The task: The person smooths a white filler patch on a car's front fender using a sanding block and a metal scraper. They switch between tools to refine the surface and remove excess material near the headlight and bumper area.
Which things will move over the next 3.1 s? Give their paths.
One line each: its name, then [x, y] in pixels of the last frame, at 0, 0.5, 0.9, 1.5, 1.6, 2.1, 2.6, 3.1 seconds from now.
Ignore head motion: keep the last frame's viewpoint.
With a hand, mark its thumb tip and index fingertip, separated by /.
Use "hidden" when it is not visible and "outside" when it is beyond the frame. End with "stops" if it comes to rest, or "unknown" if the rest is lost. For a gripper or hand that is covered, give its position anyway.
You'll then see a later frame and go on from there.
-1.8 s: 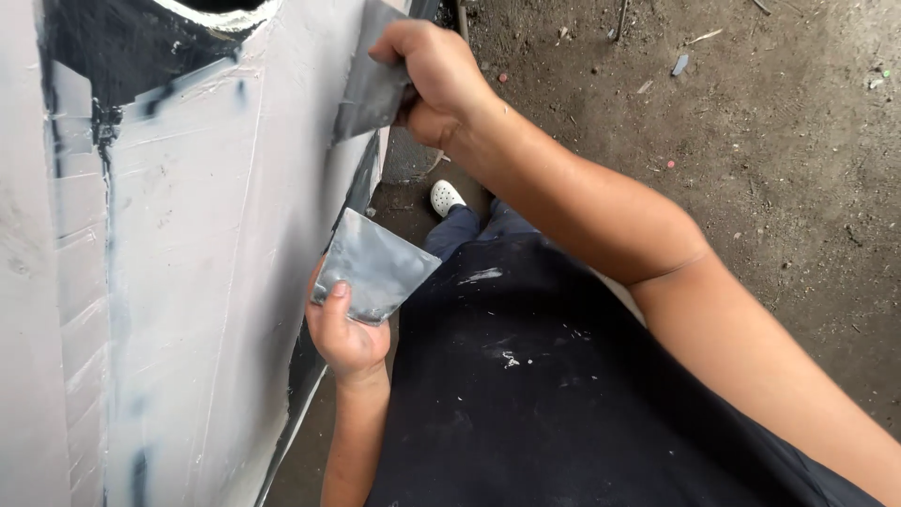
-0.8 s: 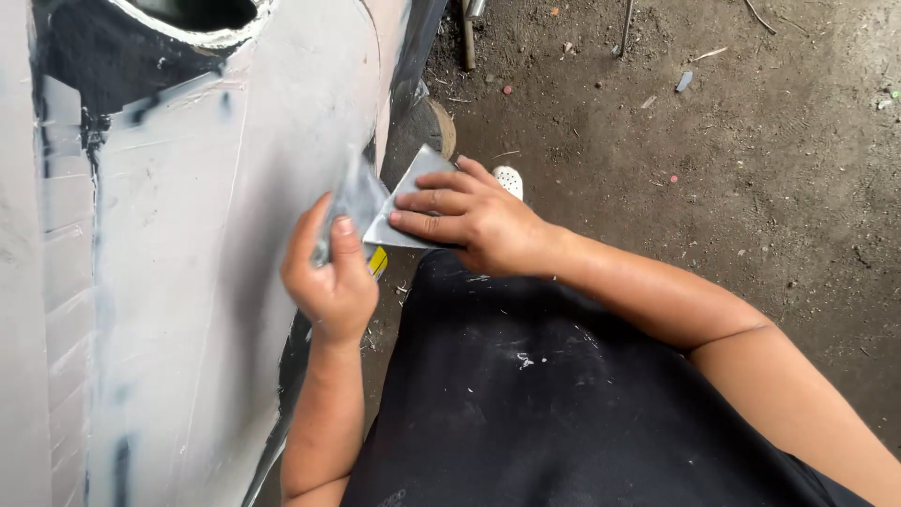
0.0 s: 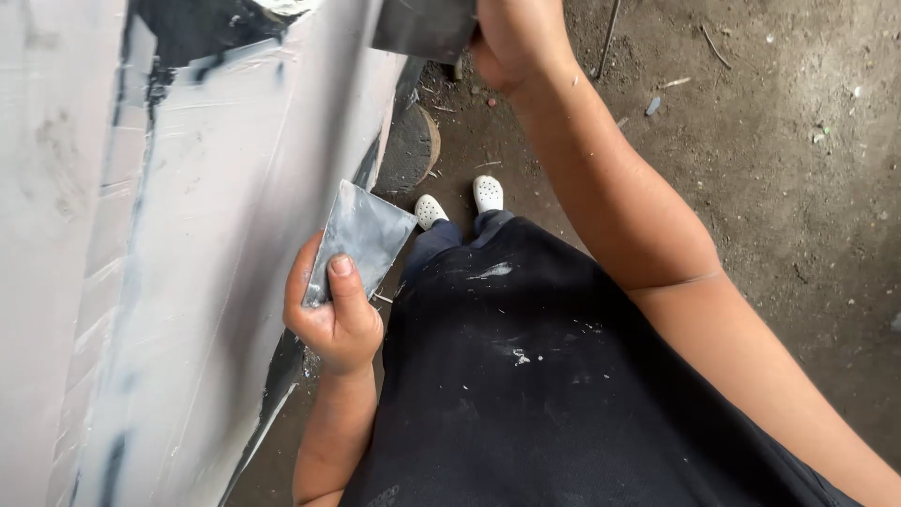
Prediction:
wide dark metal scraper: hidden hidden [417, 93] [317, 215] [319, 333] [418, 500] [419, 485] [395, 443]
small light-gray metal scraper: [359, 241] [395, 259] [414, 282] [387, 420] [378, 443] outside outside [478, 442]
left hand: [337, 259]/[328, 236] [378, 277]/[371, 253] [403, 293]/[395, 273] [384, 430]/[368, 411] [377, 454]/[363, 437] outside outside [479, 456]/[462, 438]

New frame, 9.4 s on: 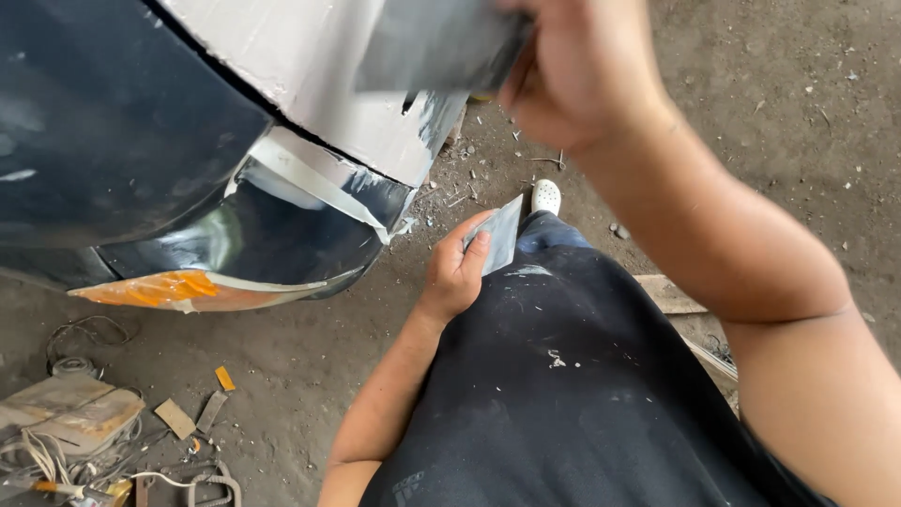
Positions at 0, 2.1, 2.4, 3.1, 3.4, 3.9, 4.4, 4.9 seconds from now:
small light-gray metal scraper: [497, 235] [544, 103] [558, 83] [556, 74] [578, 57] [602, 39] [611, 22] outside
left hand: [485, 233]/[493, 214] [527, 95]/[531, 88] [540, 73]/[539, 67] [539, 66]/[540, 59] [561, 47]/[560, 42] [588, 29]/[585, 26] [597, 18]/[597, 8] outside

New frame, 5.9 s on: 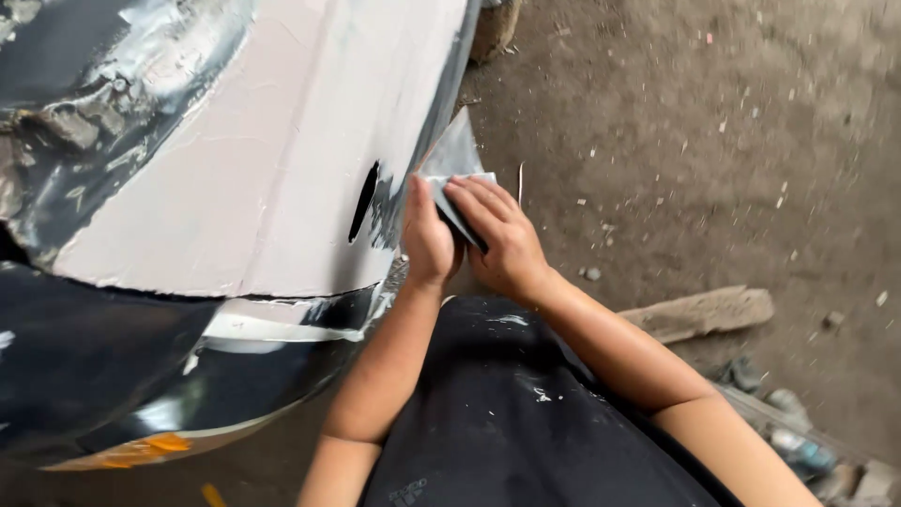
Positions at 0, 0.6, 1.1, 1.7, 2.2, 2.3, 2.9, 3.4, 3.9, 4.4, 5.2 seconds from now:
wide dark metal scraper: [459, 201] [485, 325] [610, 304] [533, 448] outside outside outside outside outside outside outside
small light-gray metal scraper: [453, 151] [474, 245] [539, 387] [415, 366] [383, 402] [362, 473] outside outside outside outside outside
left hand: [413, 184]/[443, 165] [466, 255]/[478, 220] [525, 362]/[528, 343] [413, 349]/[429, 357] [392, 412]/[416, 423] [380, 438]/[404, 442] [311, 505]/[347, 506] outside/[310, 502] outside outside outside
right hand: [468, 231]/[454, 187] [489, 315]/[489, 278] [600, 316]/[608, 282] [533, 465]/[537, 441] outside outside outside outside outside outside outside

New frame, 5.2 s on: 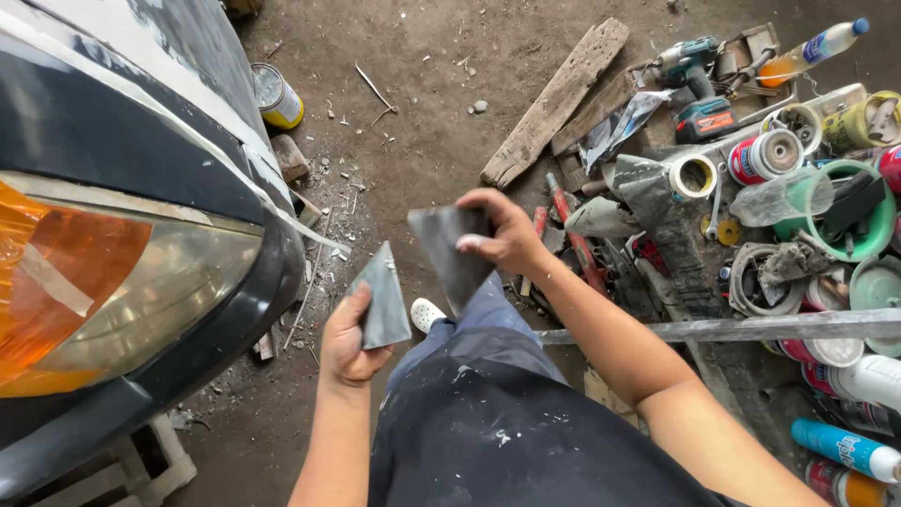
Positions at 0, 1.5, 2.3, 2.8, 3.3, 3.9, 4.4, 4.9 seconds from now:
wide dark metal scraper: [452, 251] [460, 195] [428, 211] [558, 279] [574, 298] [469, 254] [436, 301] [402, 352]
small light-gray metal scraper: [380, 299] [425, 272] [446, 327] [409, 356] [409, 304] [391, 295] [415, 311] [381, 332]
left hand: [367, 283]/[387, 272] [419, 282]/[420, 268] [441, 290]/[448, 282] [403, 312]/[412, 306] [390, 283]/[400, 284] [374, 304]/[370, 304] [408, 310]/[409, 302] [371, 340]/[376, 322]
right hand: [459, 249]/[461, 206] [466, 185]/[477, 159] [463, 233]/[440, 217] [549, 260]/[564, 251] [572, 292]/[577, 289] [475, 260]/[473, 255] [443, 308]/[422, 286] [407, 362]/[395, 340]

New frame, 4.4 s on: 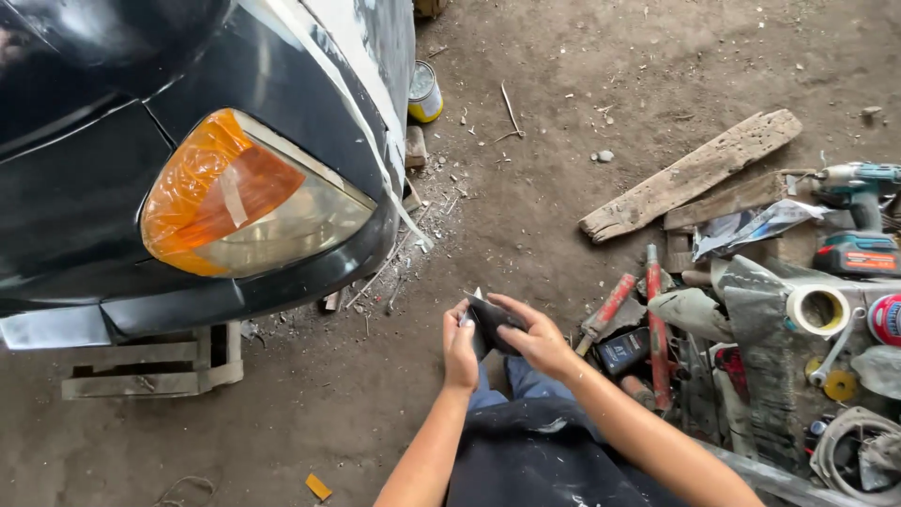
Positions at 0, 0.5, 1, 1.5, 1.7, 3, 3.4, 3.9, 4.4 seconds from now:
wide dark metal scraper: [496, 323] [447, 355] [423, 410] [418, 410] [435, 403] [463, 409] [468, 425] [447, 435] [459, 466]
small light-gray metal scraper: [473, 324] [436, 329] [414, 369] [416, 387] [418, 392] [431, 442] [443, 421] hidden hidden
left hand: [467, 320]/[471, 313] [426, 333]/[435, 318] [407, 379]/[417, 362] [409, 383]/[421, 378] [421, 392]/[426, 381] [425, 438]/[437, 419] [438, 419]/[446, 398] [421, 412]/[427, 407] [461, 449]/[465, 442]
right hand: [499, 331]/[489, 304] [449, 365]/[446, 342] [418, 421]/[416, 396] [420, 418]/[423, 398] [422, 415]/[421, 402] [478, 414]/[496, 387] [481, 435]/[483, 418] [458, 440]/[458, 425] [463, 464]/[462, 450]

